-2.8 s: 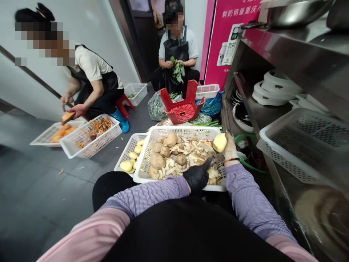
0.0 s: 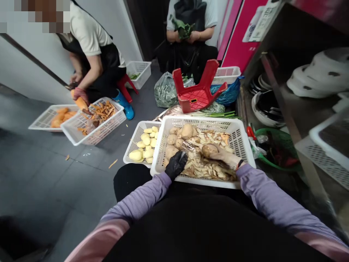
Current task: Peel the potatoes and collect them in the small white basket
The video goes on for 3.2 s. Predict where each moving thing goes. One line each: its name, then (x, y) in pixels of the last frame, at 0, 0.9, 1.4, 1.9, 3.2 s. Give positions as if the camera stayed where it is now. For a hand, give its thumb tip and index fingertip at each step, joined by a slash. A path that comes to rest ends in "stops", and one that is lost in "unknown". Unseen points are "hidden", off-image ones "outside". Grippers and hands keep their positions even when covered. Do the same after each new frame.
metal vegetable peeler: hidden (218, 147) (212, 144) (212, 138) (211, 139)
medium oval potato: (210, 151) (234, 152) (232, 150) (236, 152) (243, 152)
right hand: (208, 157)/(206, 146) (232, 143)/(228, 144) (234, 142)/(226, 144) (238, 148)/(228, 143) (240, 140)/(234, 141)

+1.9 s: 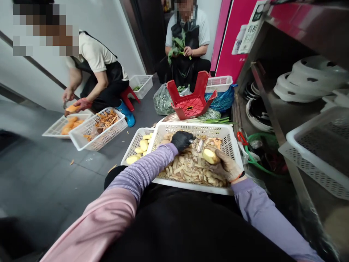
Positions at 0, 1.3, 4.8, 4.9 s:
medium oval potato: (210, 156) (219, 156) stops
right hand: (215, 152)/(209, 148) (220, 145)/(215, 146) (221, 152)/(216, 144) (221, 148)/(216, 146)

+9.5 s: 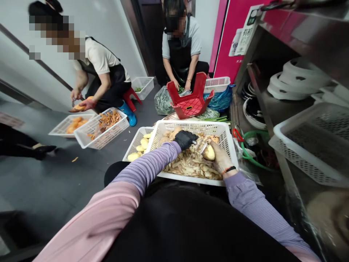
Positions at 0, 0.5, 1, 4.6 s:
metal vegetable peeler: (202, 146) (201, 144) (200, 145) (174, 165)
left hand: (192, 142)/(192, 140) (192, 143)/(194, 139) (193, 142)/(191, 141) (170, 168)/(172, 167)
right hand: (211, 143)/(211, 143) (211, 143)/(209, 144) (213, 140)/(208, 142) (170, 128)/(174, 130)

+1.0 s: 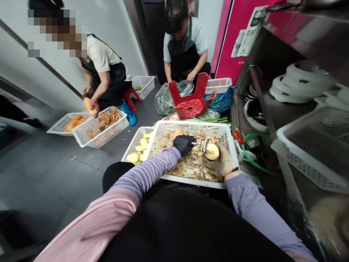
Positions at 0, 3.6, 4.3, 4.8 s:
metal vegetable peeler: (202, 145) (175, 164) (176, 153) (186, 137)
large oval potato: (178, 133) (175, 134) (196, 149) (198, 163)
left hand: (195, 142)/(193, 141) (171, 168)/(173, 167) (170, 149)/(168, 152) (187, 136)/(186, 136)
right hand: (215, 141)/(211, 142) (171, 128)/(175, 129) (195, 148)/(191, 147) (197, 169)/(194, 156)

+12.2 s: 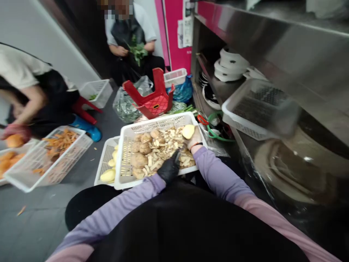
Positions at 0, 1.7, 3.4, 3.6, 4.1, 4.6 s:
metal vegetable peeler: (182, 149) (175, 143) (170, 139) (166, 129) (169, 130) (170, 128)
left hand: (178, 157)/(177, 146) (172, 156)/(171, 144) (167, 150)/(166, 140) (165, 140)/(164, 130) (168, 144)/(168, 134) (167, 143)/(168, 134)

